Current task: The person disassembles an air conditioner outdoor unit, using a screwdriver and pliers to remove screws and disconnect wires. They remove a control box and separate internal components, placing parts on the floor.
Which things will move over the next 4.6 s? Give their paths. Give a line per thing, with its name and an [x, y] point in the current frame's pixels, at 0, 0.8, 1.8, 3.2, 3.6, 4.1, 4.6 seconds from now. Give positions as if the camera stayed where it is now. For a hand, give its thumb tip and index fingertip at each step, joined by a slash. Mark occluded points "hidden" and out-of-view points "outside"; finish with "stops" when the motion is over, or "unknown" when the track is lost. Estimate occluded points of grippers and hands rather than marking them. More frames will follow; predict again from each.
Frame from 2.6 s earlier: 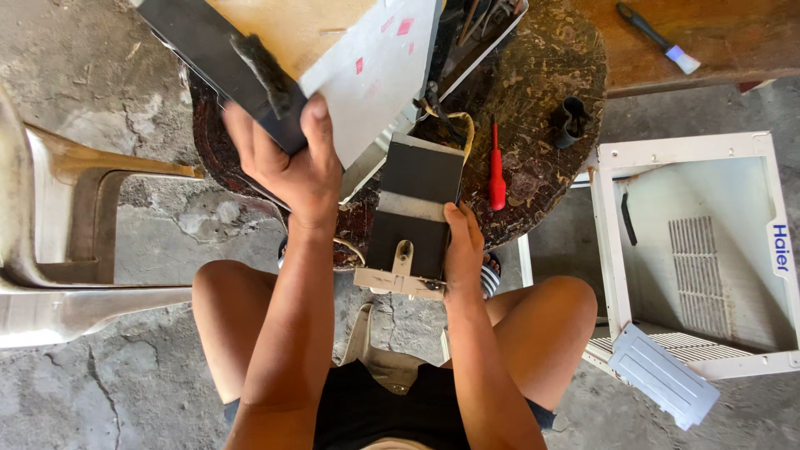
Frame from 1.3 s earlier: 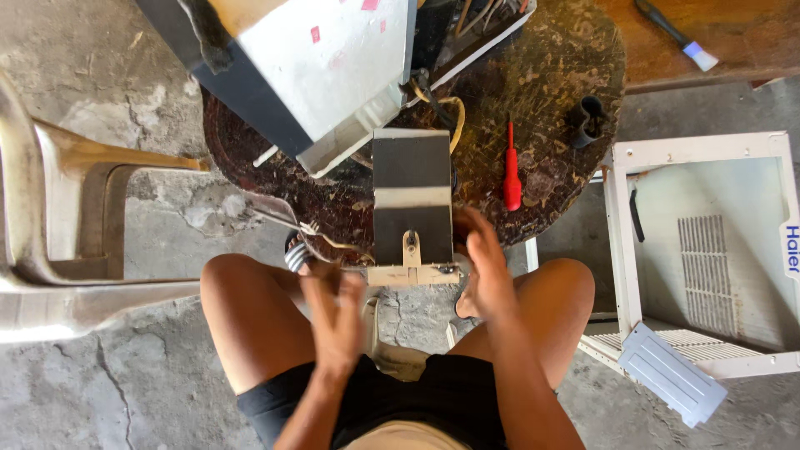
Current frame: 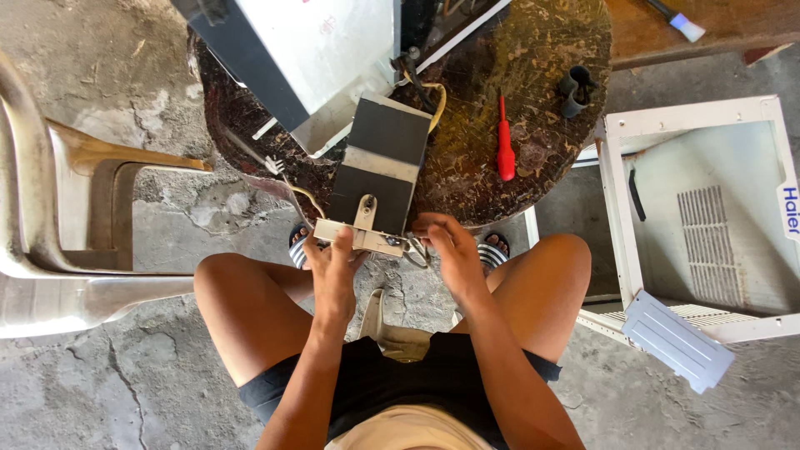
metal electrical control box: [375, 177] [330, 195] [329, 193] [349, 190] [359, 190] [365, 172] [378, 164]
wire bundle with yellow sleeve: [439, 103] [409, 135] [405, 120] [418, 126] [385, 115] stops
left hand: [342, 234]/[319, 226] [264, 234]/[316, 229] [245, 203]/[292, 204] [294, 228]/[299, 225] [298, 233]/[307, 227] [322, 217]/[304, 194] [348, 216]/[305, 202]
right hand: [434, 228]/[421, 220] [412, 145]/[407, 141] [418, 141]/[413, 140] [422, 161]/[424, 144] [450, 158]/[453, 137] [399, 211]/[402, 196] [402, 215]/[402, 207]

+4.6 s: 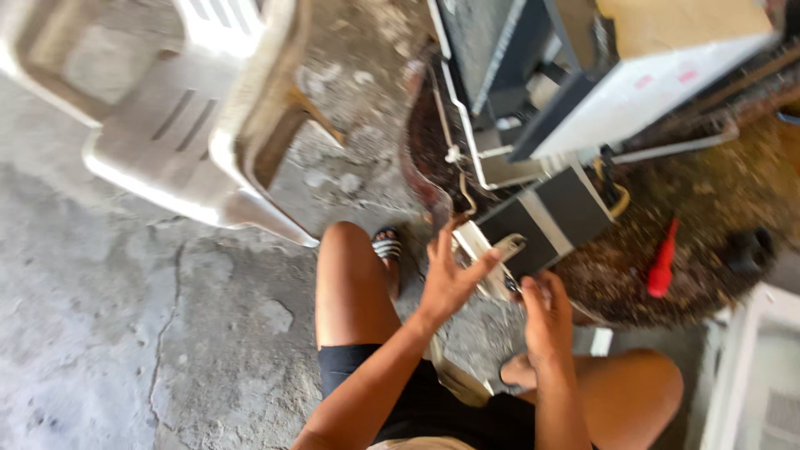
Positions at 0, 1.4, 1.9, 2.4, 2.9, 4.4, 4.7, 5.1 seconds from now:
metal electrical control box: [535, 228] [514, 267] [510, 279] [528, 281] [522, 283] [522, 278] [511, 283] [544, 298]
wire bundle with yellow sleeve: [620, 200] [620, 200] [611, 223] [605, 212] [614, 215] [594, 221] [602, 215] [602, 215]
left hand: [496, 257]/[457, 219] [441, 297]/[490, 300] [442, 291]/[473, 309] [493, 284]/[482, 255] [533, 248]/[536, 232] [547, 228]/[547, 209] [505, 242]/[487, 251] [524, 245]/[509, 254]
right hand: [528, 282]/[527, 274] [458, 292]/[467, 293] [596, 247]/[589, 241] [601, 226]/[588, 221] [616, 233]/[592, 234] [593, 249]/[569, 245] [565, 279]/[566, 271] [615, 292]/[616, 291]

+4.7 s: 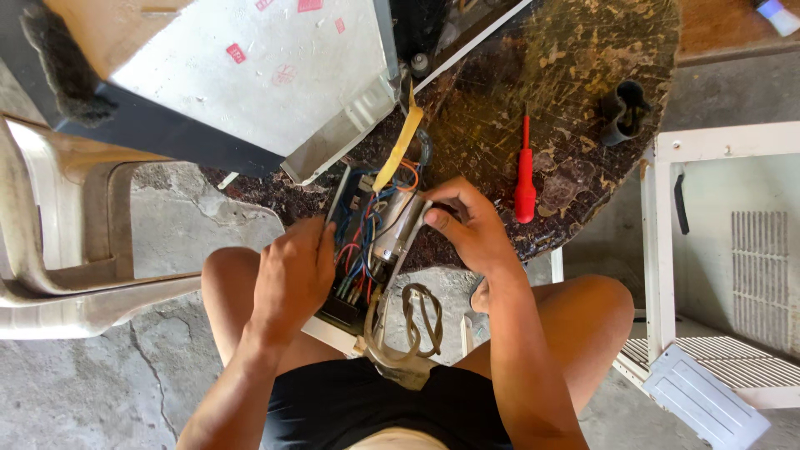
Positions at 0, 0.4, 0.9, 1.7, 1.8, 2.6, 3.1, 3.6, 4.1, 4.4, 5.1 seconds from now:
metal electrical control box: [369, 260] [397, 273] [394, 272] [424, 274] [426, 271] [439, 255] [433, 262] [415, 249] [432, 236] [434, 232] [425, 234]
wire bundle with yellow sleeve: [396, 160] [396, 160] [396, 160] [396, 160] [396, 160] [396, 160] [415, 151] [448, 131] [462, 116] [459, 124] [458, 122]
left hand: [330, 228]/[322, 246] [351, 220]/[346, 235] [353, 252]/[374, 231] [387, 253]/[403, 241] [396, 253]/[406, 239] [401, 219]/[413, 212] [405, 216]/[418, 216] [384, 205]/[381, 219] [404, 209]/[397, 212] [403, 218]/[397, 221] [403, 207]/[382, 184]
right hand: [428, 216]/[429, 203] [454, 229]/[462, 219] [468, 296]/[531, 196] [427, 323]/[506, 228] [428, 323]/[507, 227] [552, 191]/[531, 174] [432, 168]/[448, 174] [490, 135]/[484, 153] [505, 115]/[497, 129] [498, 136]/[489, 139] [457, 266]/[472, 253]

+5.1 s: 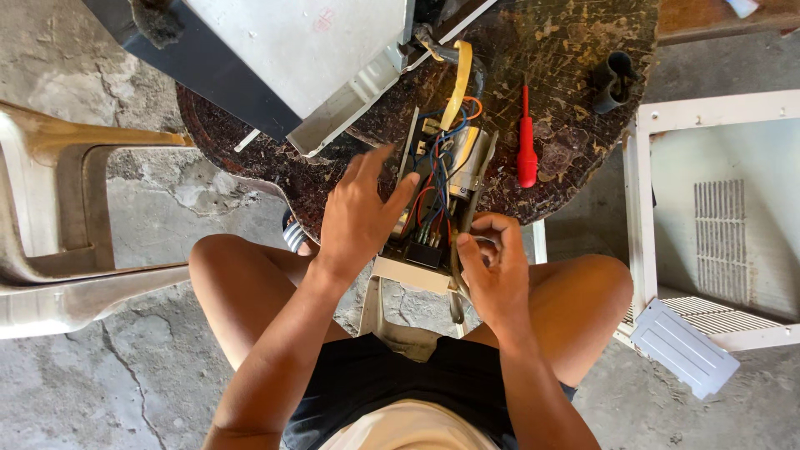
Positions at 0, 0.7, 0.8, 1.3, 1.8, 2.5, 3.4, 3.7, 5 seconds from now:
metal electrical control box: [435, 202] [451, 207] [457, 209] [433, 207] stops
wire bundle with yellow sleeve: [459, 98] [459, 98] [459, 98] [450, 82] [425, 87] [442, 95] [428, 103] [438, 106] [439, 110]
left hand: [411, 178]/[389, 158] [432, 217]/[432, 205] [435, 215]/[435, 201] [452, 96]/[437, 83] [433, 100]/[429, 101] [466, 119]/[455, 110] [412, 132]/[431, 120] [417, 121]/[423, 120] [383, 108]/[384, 116]
right hand: [462, 239]/[475, 227] [486, 198]/[491, 193] [503, 156]/[506, 149] [469, 97]/[464, 99] [470, 95]/[465, 81] [489, 106]/[471, 80] [464, 105]/[466, 86] [467, 106]/[466, 93] [467, 115]/[464, 116]

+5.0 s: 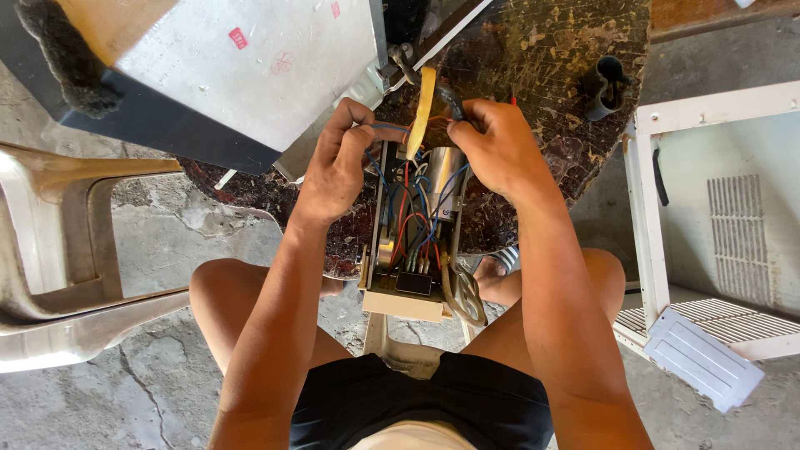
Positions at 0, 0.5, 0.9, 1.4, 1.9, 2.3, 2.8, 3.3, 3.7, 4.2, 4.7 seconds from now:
metal electrical control box: [415, 229] [415, 229] [415, 229] [415, 229] [415, 229] [416, 222] [411, 224] [409, 227] [411, 223] [406, 211] [422, 196]
wire bundle with yellow sleeve: [422, 122] [426, 122] [427, 122] [429, 122] [430, 120] [421, 117] [422, 120] [415, 119] [437, 113] stops
left hand: [365, 128]/[367, 135] [368, 128]/[369, 137] [368, 129]/[369, 135] [381, 133]/[390, 128] [373, 168]/[363, 132] [380, 207]/[369, 183] [380, 205]/[369, 182] [379, 204]/[366, 181] [382, 209]/[373, 202] [376, 198]/[371, 192] [396, 208]/[384, 178]
right hand: [451, 125]/[448, 126] [453, 126]/[466, 146] [454, 123]/[453, 129] [456, 128]/[468, 105] [466, 129]/[473, 93] [463, 128]/[473, 89] [461, 136]/[474, 99] [462, 124]/[474, 85] [479, 182]/[468, 162] [439, 199]/[449, 164] [530, 195]/[511, 181]

